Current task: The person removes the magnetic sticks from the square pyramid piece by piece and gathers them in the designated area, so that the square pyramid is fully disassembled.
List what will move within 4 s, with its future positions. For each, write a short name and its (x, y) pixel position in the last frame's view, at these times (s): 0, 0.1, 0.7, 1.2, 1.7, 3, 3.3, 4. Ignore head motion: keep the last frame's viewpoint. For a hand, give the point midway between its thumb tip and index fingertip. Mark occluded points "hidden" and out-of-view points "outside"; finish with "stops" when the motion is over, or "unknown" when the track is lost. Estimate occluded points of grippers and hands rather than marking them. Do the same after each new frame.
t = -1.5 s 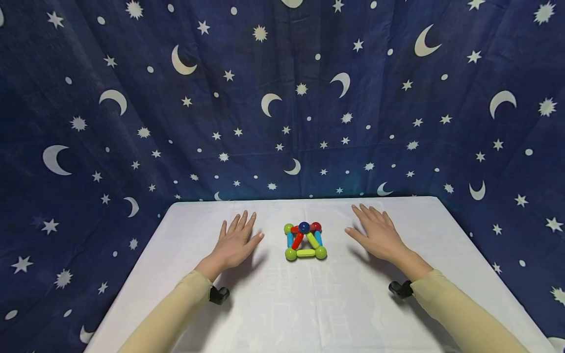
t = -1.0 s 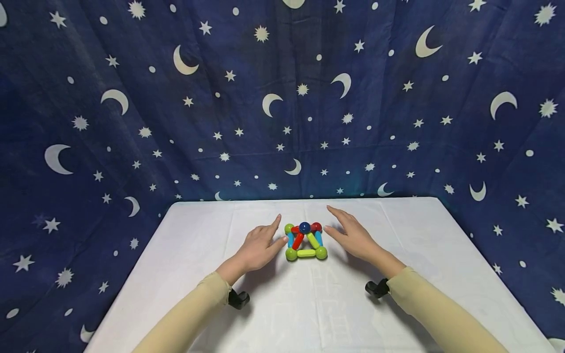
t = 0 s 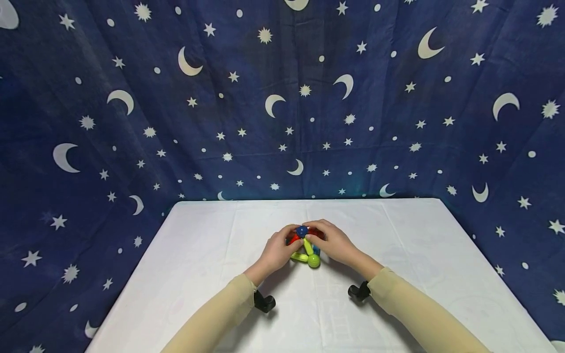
red magnetic stick: (293, 238) (292, 238) (290, 237) (290, 237) (278, 235) (293, 218) stops
lime green magnetic stick: (308, 247) (307, 248) (301, 250) (302, 248) (302, 249) (293, 240) stops
left hand: (304, 235) (303, 235) (298, 237) (298, 236) (280, 233) (301, 238) stops

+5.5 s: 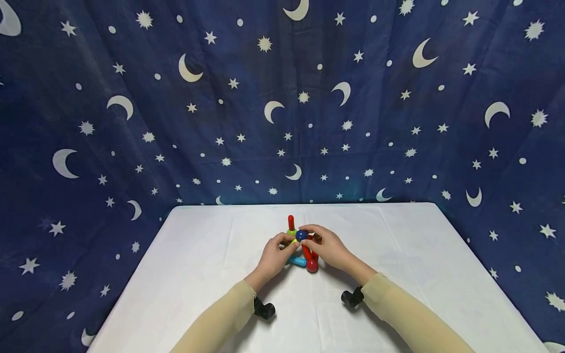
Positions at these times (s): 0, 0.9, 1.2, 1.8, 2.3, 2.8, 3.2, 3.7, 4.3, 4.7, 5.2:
dark blue ball: (301, 235) (302, 235) (303, 236) (308, 234) (313, 235) (309, 238) (307, 238) (306, 239) (307, 239) (308, 238) (321, 232)
red magnetic stick: (291, 223) (291, 224) (290, 225) (301, 221) (316, 217) (316, 220) stops
lime green magnetic stick: (294, 242) (287, 245) (278, 250) (280, 242) (287, 224) stops
left hand: (300, 243) (291, 241) (281, 246) (285, 251) (287, 233) (303, 244) (306, 246) (306, 246) (306, 246) (306, 246) (297, 246)
right hand: (302, 236) (303, 237) (303, 236) (308, 234) (314, 236) (312, 239) (308, 239) (308, 239) (308, 239) (309, 239) (323, 233)

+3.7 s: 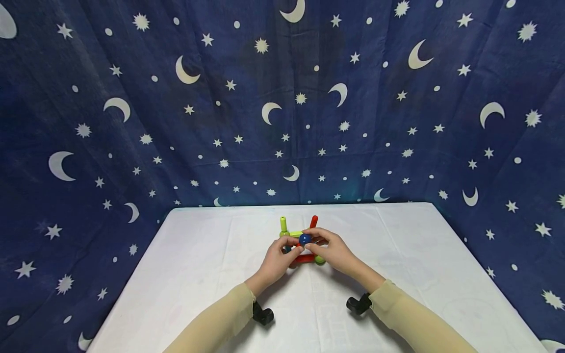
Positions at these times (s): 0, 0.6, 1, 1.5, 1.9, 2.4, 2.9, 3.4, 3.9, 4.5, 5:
magnetic stick-and-ball pyramid frame: (302, 249) (302, 250) (302, 249) (301, 248) (300, 248) (296, 250) (291, 243) stops
dark blue ball: (305, 239) (306, 240) (306, 239) (319, 233) (328, 235) (330, 244) (321, 244) (319, 239) stops
left hand: (304, 247) (304, 247) (304, 247) (295, 247) (285, 247) (296, 262) (317, 253) (317, 244) stops
right hand: (306, 240) (306, 240) (307, 239) (321, 234) (329, 236) (331, 246) (324, 245) (320, 241) stops

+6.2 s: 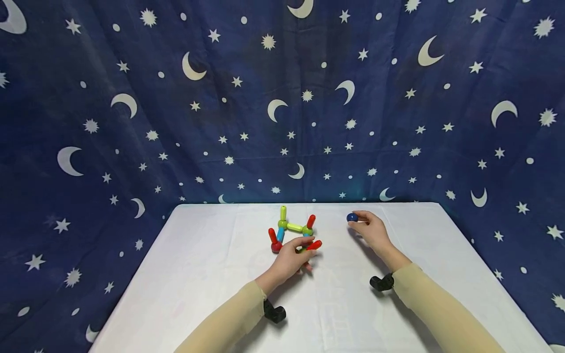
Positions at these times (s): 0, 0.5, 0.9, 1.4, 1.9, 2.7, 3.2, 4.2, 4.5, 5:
red magnetic stick: (314, 246) (315, 247) (315, 247) (315, 247) (314, 242) (315, 243) (315, 243) (321, 244) (347, 250) (353, 255)
left hand: (317, 246) (307, 253) stops
right hand: (353, 218) (348, 228) (349, 228) (352, 222) (321, 241) (318, 244) (319, 245) (325, 246) (349, 251) (356, 255)

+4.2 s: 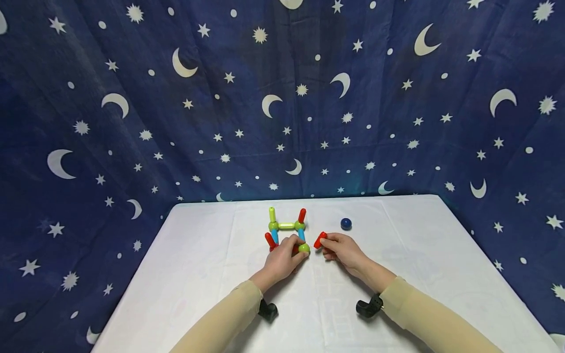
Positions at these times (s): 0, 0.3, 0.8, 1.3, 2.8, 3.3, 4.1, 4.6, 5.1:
red magnetic stick: (320, 240) (345, 246) (352, 250) stops
red magnetic stick: (302, 216) (301, 215) (302, 215) (301, 216) (306, 242) (308, 241) (309, 238) (308, 240) (316, 235)
lime green magnetic stick: (272, 215) (272, 214) (272, 215) (272, 214) (302, 217) stops
left hand: (307, 251) (307, 251) (307, 251) (307, 252) (292, 250) (301, 250) stops
right hand: (323, 242) (348, 246) (355, 250) (354, 249) (304, 248) (310, 242) (311, 239) (312, 239) (320, 234)

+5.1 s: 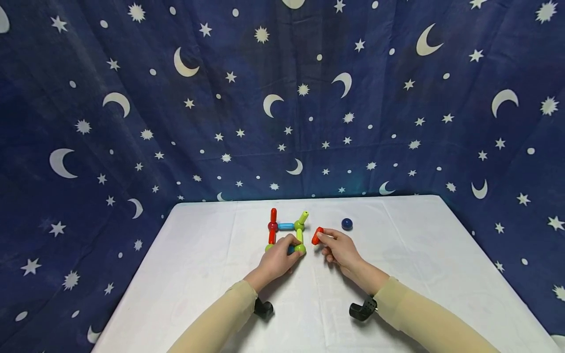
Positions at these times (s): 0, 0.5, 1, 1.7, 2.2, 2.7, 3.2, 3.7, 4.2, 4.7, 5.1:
red magnetic stick: (317, 235) (365, 243) (364, 250) stops
lime green magnetic stick: (304, 218) (303, 217) (304, 218) (304, 217) (306, 222) (309, 242) (302, 246) (304, 240) (305, 238) (305, 239) (314, 232)
left hand: (304, 251) (304, 251) (303, 251) (303, 250) (301, 256) (292, 270) (288, 256) (300, 251) stops
right hand: (321, 234) (366, 241) (366, 250) (365, 249) (362, 231) (310, 243) (302, 248) (307, 237) (308, 236) (308, 237) (317, 229)

